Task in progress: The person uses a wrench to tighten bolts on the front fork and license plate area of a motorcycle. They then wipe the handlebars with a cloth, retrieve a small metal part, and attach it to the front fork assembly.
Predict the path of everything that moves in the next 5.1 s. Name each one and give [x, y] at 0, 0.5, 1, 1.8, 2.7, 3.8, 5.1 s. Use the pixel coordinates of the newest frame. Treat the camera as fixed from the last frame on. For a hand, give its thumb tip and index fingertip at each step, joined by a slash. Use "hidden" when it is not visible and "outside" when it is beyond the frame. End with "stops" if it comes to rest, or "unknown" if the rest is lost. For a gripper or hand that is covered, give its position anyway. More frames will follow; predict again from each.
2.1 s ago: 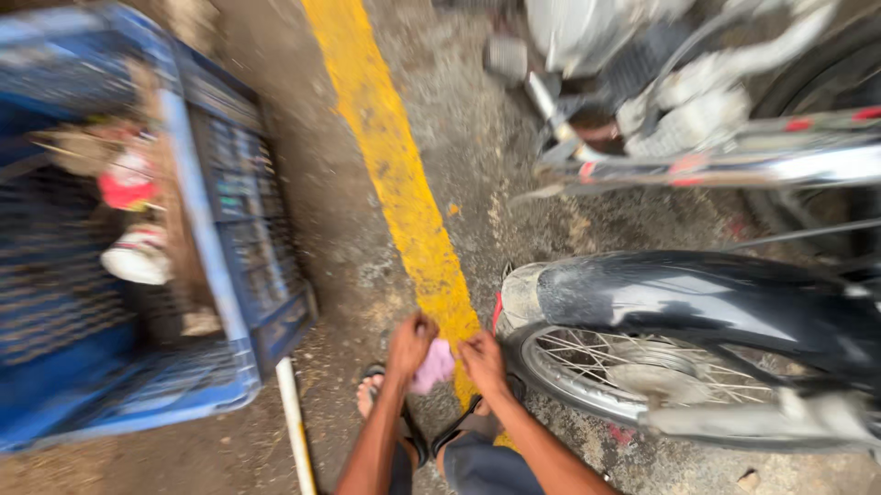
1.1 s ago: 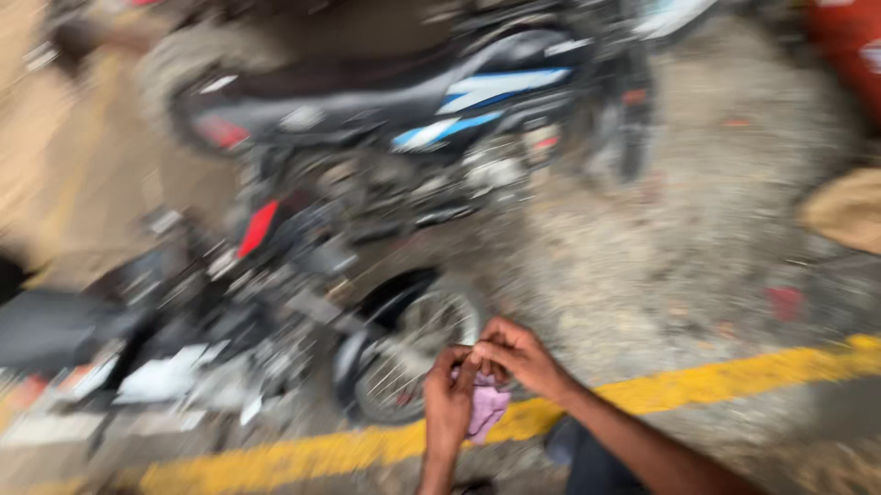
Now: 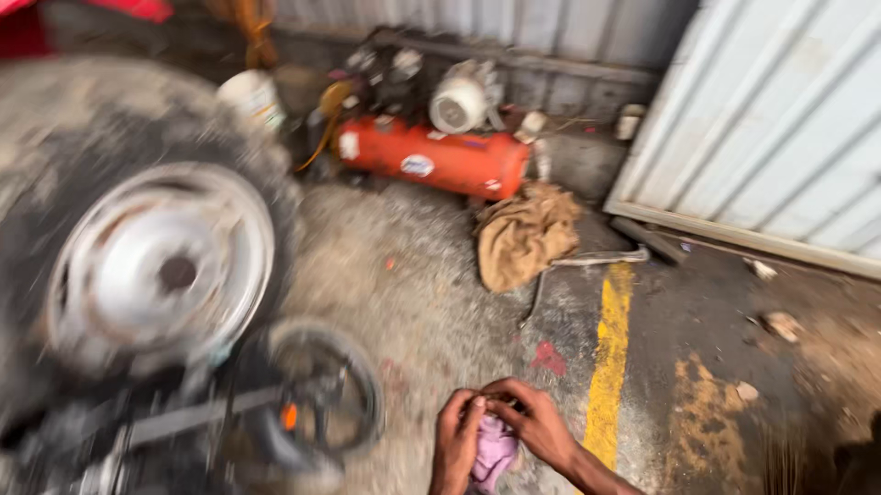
pink cloth: [493, 451] [435, 275] [402, 144] [292, 65] [247, 47] [214, 31] [209, 21]
small metal bolts: hidden [435, 237] [400, 127] [294, 58] hidden [219, 34] [215, 20]
left hand: [478, 397]/[482, 399] [434, 232]/[434, 235] [396, 120]/[399, 121] [288, 53]/[288, 53] [243, 40]/[243, 42] [213, 28]/[214, 27] [208, 17]/[209, 12]
right hand: [489, 400]/[485, 393] [443, 240]/[442, 240] [405, 123]/[404, 125] [302, 59]/[302, 63] [261, 46]/[262, 50] [225, 36]/[223, 41] [222, 24]/[222, 24]

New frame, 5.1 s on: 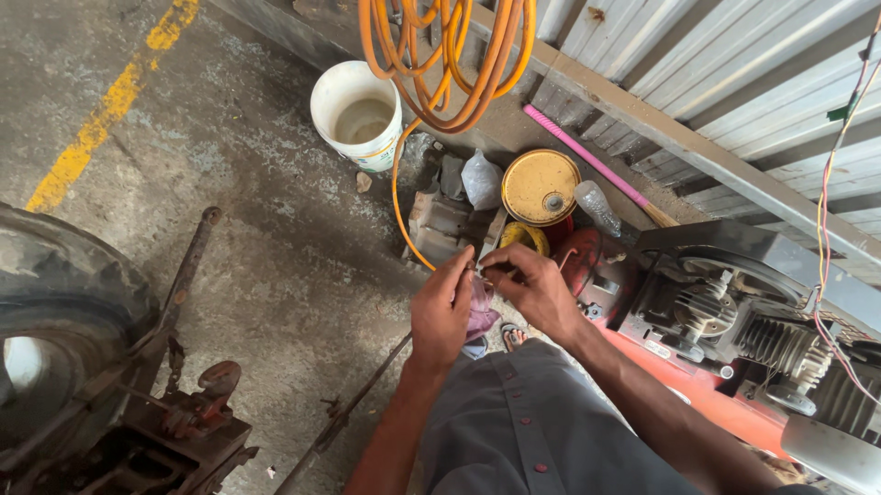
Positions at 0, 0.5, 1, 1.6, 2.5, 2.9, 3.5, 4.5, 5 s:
pink cloth: [479, 309] [488, 311] [491, 314] [496, 309] [491, 320] [487, 293] [488, 295] [488, 313] [533, 467]
small metal bolts: [478, 268] [486, 263] [489, 262] [493, 259] [477, 292] [475, 270] [478, 275] [478, 281] [487, 413]
left hand: [469, 273]/[467, 248] [479, 266]/[479, 247] [482, 266]/[483, 252] [488, 265]/[489, 249] [473, 287]/[475, 280] [474, 261]/[475, 256] [477, 266]/[479, 263] [473, 284]/[476, 279] [488, 427]/[493, 408]
right hand: [491, 275]/[487, 262] [501, 269]/[493, 262] [498, 263]/[493, 259] [502, 266]/[501, 259] [502, 282]/[498, 281] [504, 252]/[497, 253] [500, 250]/[493, 248] [513, 278]/[508, 251] [516, 374]/[500, 332]

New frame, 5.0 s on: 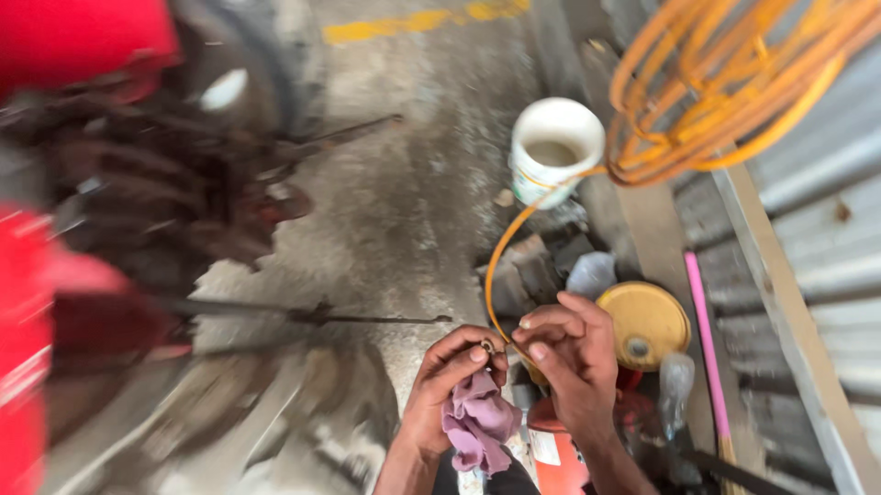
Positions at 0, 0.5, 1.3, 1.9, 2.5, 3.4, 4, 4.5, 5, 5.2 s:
pink cloth: [479, 421] outside outside outside outside hidden hidden hidden hidden hidden
small metal bolts: [489, 345] outside outside outside hidden hidden hidden hidden hidden hidden
left hand: [480, 353]/[496, 349] outside outside outside unknown
right hand: [537, 350]/[562, 301] outside outside outside unknown

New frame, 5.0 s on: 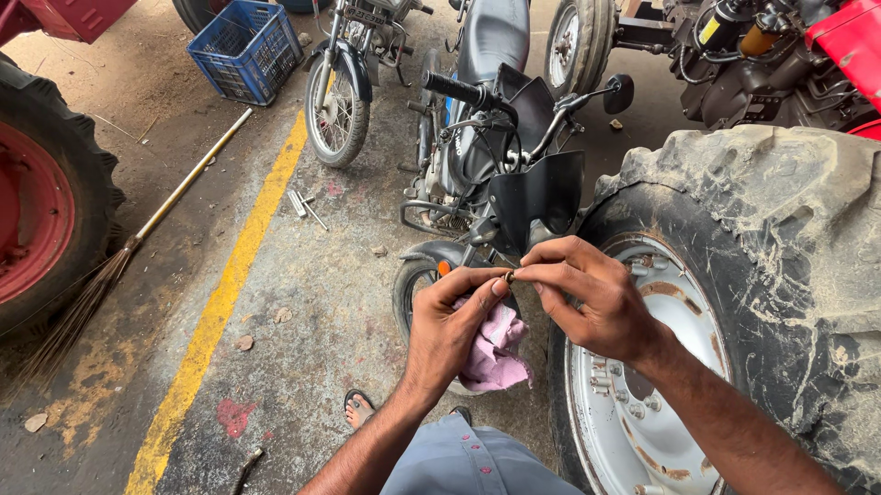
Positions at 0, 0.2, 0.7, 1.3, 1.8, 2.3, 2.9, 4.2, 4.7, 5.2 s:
pink cloth: [497, 351] [498, 349] [502, 354] [497, 332] [485, 321] [481, 323] [483, 330] [460, 327] stops
small metal bolts: [509, 276] [513, 277] [517, 282] [509, 267] [493, 256] [490, 253] [493, 256] [480, 257] stops
left hand: [501, 285]/[508, 275] [502, 286]/[512, 277] [511, 292]/[516, 281] [506, 277]/[510, 265] [486, 266]/[491, 250] [479, 257]/[494, 257] [484, 261]/[503, 263] [464, 256]/[486, 255] [466, 259]/[489, 259] [471, 259]/[494, 261]
right hand: [542, 283]/[526, 272] [536, 286]/[524, 275] [539, 288]/[528, 279] [541, 264]/[525, 264] [530, 257]/[507, 250] [529, 256]/[499, 249] [505, 264]/[498, 246] [512, 261]/[501, 254] [517, 262]/[514, 248] [525, 268]/[514, 258]

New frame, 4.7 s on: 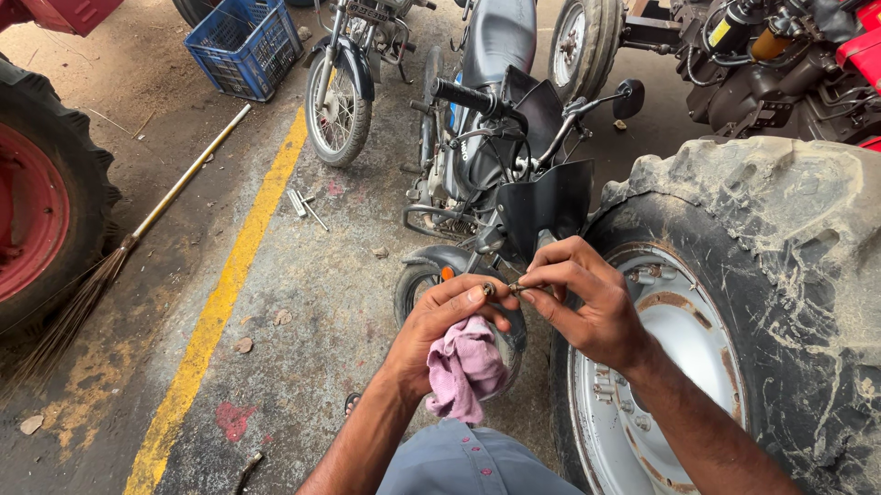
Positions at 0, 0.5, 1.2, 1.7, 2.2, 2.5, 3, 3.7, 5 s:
pink cloth: [464, 367] [466, 366] [467, 372] [447, 368] [309, 330] [216, 307] [149, 238] [110, 95] outside
small metal bolts: [494, 289] [495, 292] [502, 304] [482, 303] [333, 262] [233, 234] [162, 171] [102, 38] outside
left hand: [477, 292]/[501, 290] [483, 291]/[507, 292] [495, 306]/[515, 310] [475, 304]/[492, 306] [319, 264]/[347, 271] [215, 237]/[251, 243] [147, 172]/[177, 177] [87, 36]/[117, 44] outside
right hand: [531, 294]/[529, 281] [540, 300]/[529, 291] [566, 292]/[534, 293] [540, 286]/[509, 287] [400, 250]/[362, 249] [304, 217]/[268, 219] [232, 166]/[204, 169] [153, 32]/[135, 14] outside

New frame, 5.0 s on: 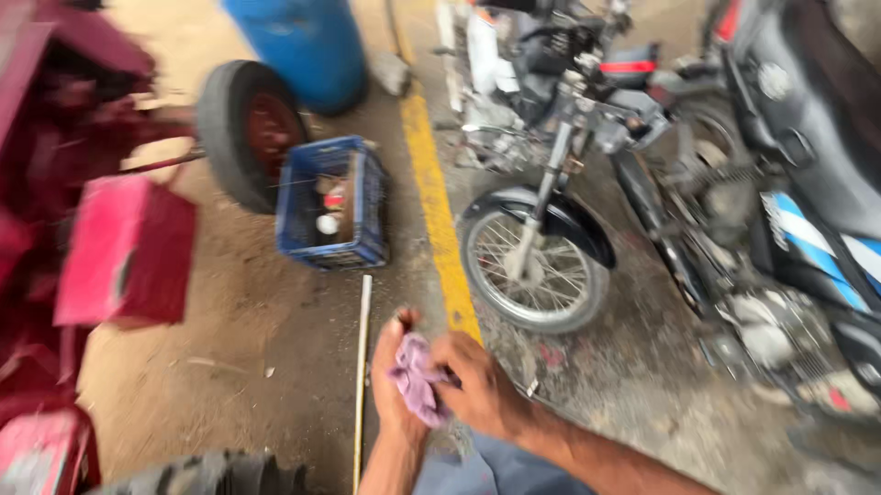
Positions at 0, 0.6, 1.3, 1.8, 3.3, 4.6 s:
pink cloth: [417, 378] [520, 301] [602, 435] stops
small metal bolts: [406, 322] [504, 215] [543, 350] hidden [581, 295] hidden
curved metal license plate: [537, 418] [537, 418] [537, 418] [546, 421] [597, 307] [604, 219]
left hand: [394, 331]/[411, 320] [492, 213]/[502, 218] [545, 354]/[544, 357] [558, 390]/[559, 390] [577, 294]/[586, 295] [586, 193]/[594, 196]
right hand: [432, 384]/[424, 362] [540, 299]/[548, 301] [614, 450]/[621, 452] [563, 425]/[567, 451] [620, 323]/[627, 313] [615, 230]/[621, 220]

